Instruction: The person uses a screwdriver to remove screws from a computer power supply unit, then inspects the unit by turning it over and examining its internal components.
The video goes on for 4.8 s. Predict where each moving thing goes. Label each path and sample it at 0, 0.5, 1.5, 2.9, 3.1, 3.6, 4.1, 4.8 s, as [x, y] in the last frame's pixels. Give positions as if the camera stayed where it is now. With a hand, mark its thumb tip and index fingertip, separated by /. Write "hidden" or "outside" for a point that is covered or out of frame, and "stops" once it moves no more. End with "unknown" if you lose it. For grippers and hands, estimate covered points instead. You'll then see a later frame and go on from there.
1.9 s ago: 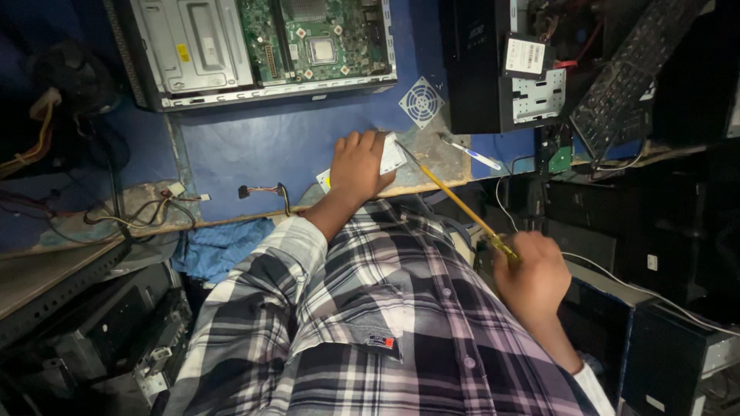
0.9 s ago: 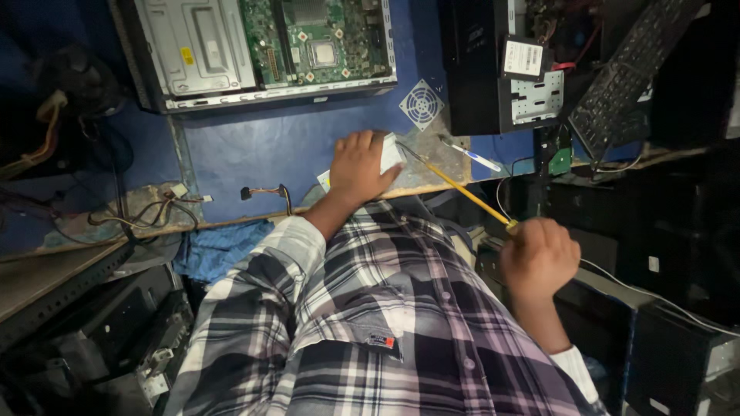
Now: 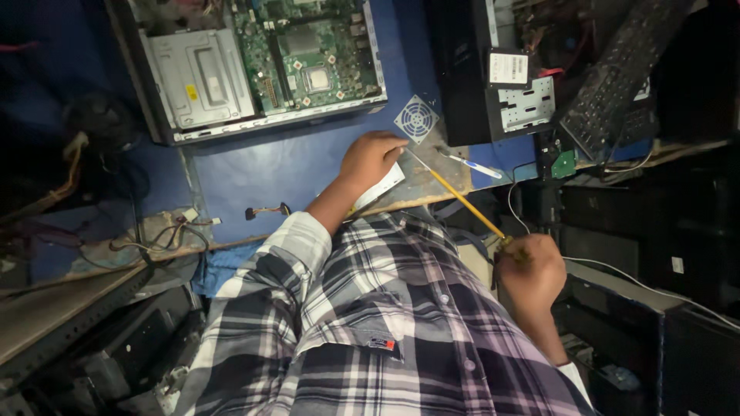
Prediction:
silver power supply unit with fan: [369, 188] [369, 188] [351, 180] [345, 185] [340, 192] [341, 193] [343, 196] [349, 198]
long yellow screwdriver: [464, 200] [468, 195] [454, 173] [392, 108] stops
left hand: [401, 151]/[406, 143] [413, 106]/[419, 103] [402, 154]/[402, 136] [339, 227]/[328, 189] [323, 238]/[306, 202] [318, 246]/[301, 214] [320, 249]/[307, 220] [308, 241]/[308, 212]
right hand: [505, 255]/[510, 250] [505, 242]/[518, 242] [485, 209]/[489, 207] [398, 178]/[398, 144] [388, 206]/[370, 169] [377, 204]/[363, 173] [380, 208]/[368, 177] [384, 205]/[371, 178]

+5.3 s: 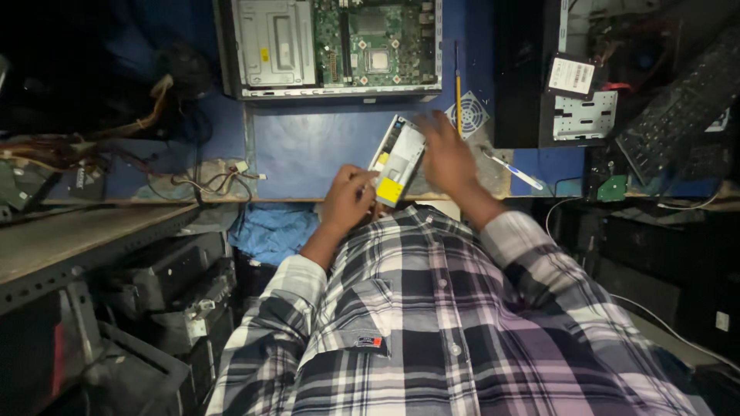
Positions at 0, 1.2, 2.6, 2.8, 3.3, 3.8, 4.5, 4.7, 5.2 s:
left hand: [368, 188]/[375, 176] [392, 190]/[391, 158] [395, 193]/[399, 161] [395, 192]/[398, 161] [392, 192]/[394, 159] [390, 191]/[392, 158] [403, 201]/[375, 150] [402, 195]/[373, 145] [379, 187]/[365, 154]
right hand: [432, 152]/[422, 121] [410, 168]/[422, 145] [424, 173]/[427, 148] [424, 173]/[428, 150] [421, 173]/[428, 150] [419, 173]/[428, 153] [403, 167]/[402, 147] [408, 161]/[396, 150] [430, 167]/[422, 163]

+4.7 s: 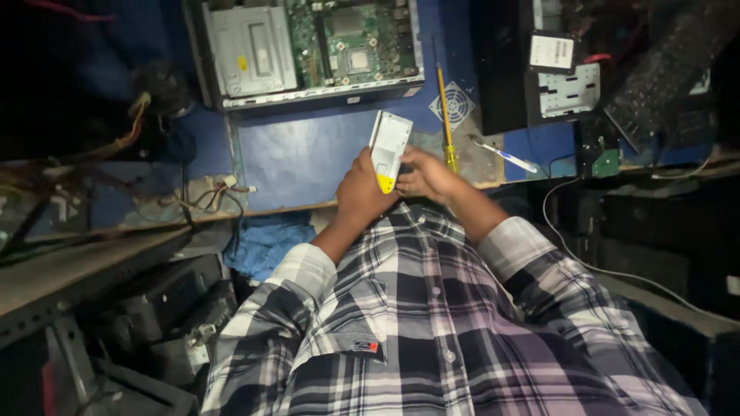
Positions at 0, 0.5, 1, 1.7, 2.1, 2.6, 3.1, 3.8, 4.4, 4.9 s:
silver power supply unit with fan: [388, 150] [380, 156] [384, 161] [393, 169] [385, 173] [379, 162] [380, 165] [408, 155] stops
long yellow screwdriver: [444, 104] [444, 104] [444, 104] [444, 104] [444, 104] [449, 116] [450, 112] [504, 149] [465, 146] [463, 148]
left hand: [399, 192]/[365, 144] [376, 186]/[358, 154] [366, 191]/[374, 157] [373, 175]/[375, 175] [368, 173]/[364, 170] [364, 161]/[354, 145] [365, 165]/[356, 147] [471, 166]/[485, 153] [452, 157]/[464, 146] [452, 159]/[462, 149]
right hand: [402, 157]/[389, 148] [425, 161]/[418, 158] [414, 170]/[407, 149] [420, 152]/[408, 150] [410, 171]/[408, 180] [449, 175]/[472, 158] [457, 163]/[472, 160] [538, 152]/[566, 118] [493, 152]/[511, 124] [496, 159]/[510, 128]

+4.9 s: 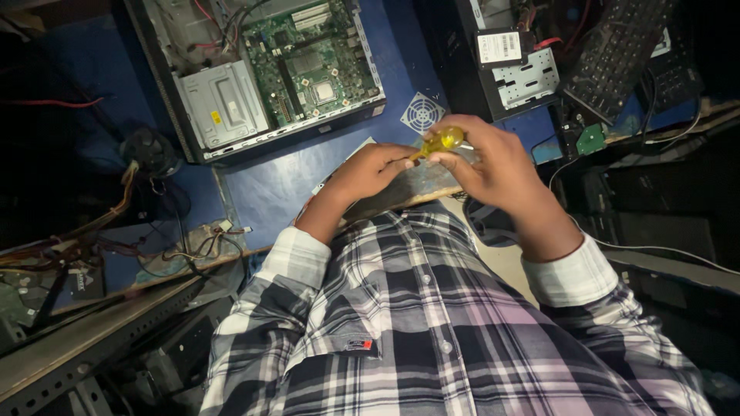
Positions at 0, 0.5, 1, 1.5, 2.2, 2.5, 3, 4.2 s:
long yellow screwdriver: [421, 151] [421, 153] [423, 155] [413, 158] [410, 162] [407, 165] [424, 168] [423, 175]
left hand: [410, 164]/[419, 152] [408, 165]/[418, 155] [407, 165]/[420, 154] [402, 169]/[410, 161] [406, 173]/[413, 161] [405, 169]/[408, 164] [418, 173]/[404, 165] [409, 178]/[419, 168]
right hand: [432, 158]/[438, 127] [433, 163]/[439, 127] [430, 166]/[437, 131] [414, 179]/[416, 146] [440, 161]/[450, 162] [435, 180]/[436, 176] [423, 162]/[430, 167] [422, 166]/[431, 163]

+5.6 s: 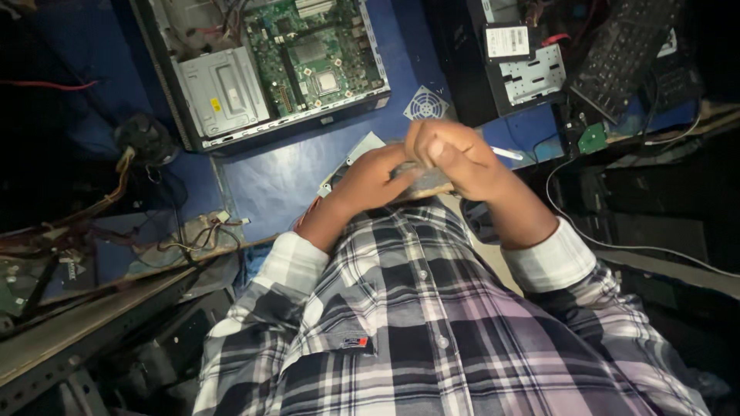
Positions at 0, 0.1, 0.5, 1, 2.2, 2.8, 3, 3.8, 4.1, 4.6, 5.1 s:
long yellow screwdriver: [414, 161] [415, 159] [428, 172] [417, 164] [420, 162] [414, 168] [410, 162] [415, 165] [416, 166] [423, 156] [424, 156]
right hand: [438, 146]/[434, 166] [433, 140]/[424, 149] [439, 156]/[448, 181] [453, 178]/[464, 178] [454, 116]/[427, 158] [434, 174]/[459, 176] [418, 134]/[427, 163] [422, 144]/[423, 145] [406, 174]/[424, 149] [417, 182]/[416, 148] [428, 166]/[421, 127]

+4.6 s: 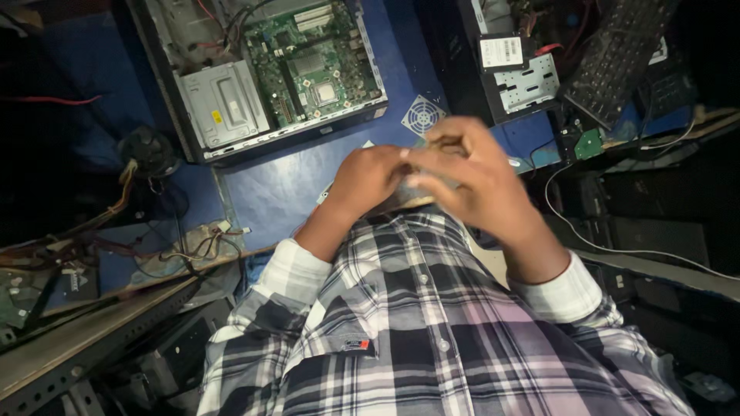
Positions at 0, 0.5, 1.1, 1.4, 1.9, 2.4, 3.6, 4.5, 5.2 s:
long yellow screwdriver: [416, 162] [417, 162] [420, 154] [409, 162] [412, 154] [416, 163] [406, 161] [398, 176] [382, 178]
left hand: [407, 169]/[412, 157] [413, 177]/[421, 155] [421, 164]/[413, 154] [403, 167]/[411, 153] [411, 170]/[407, 154] [408, 172]/[404, 158] [406, 168]/[399, 160] [395, 174]/[392, 165] [400, 177]/[398, 166]
right hand: [410, 188]/[407, 154] [420, 172]/[412, 134] [424, 159]/[437, 124] [439, 171]/[408, 150] [419, 162]/[434, 135] [415, 177]/[423, 137] [414, 200]/[410, 173] [424, 183]/[404, 165] [435, 161]/[418, 128]

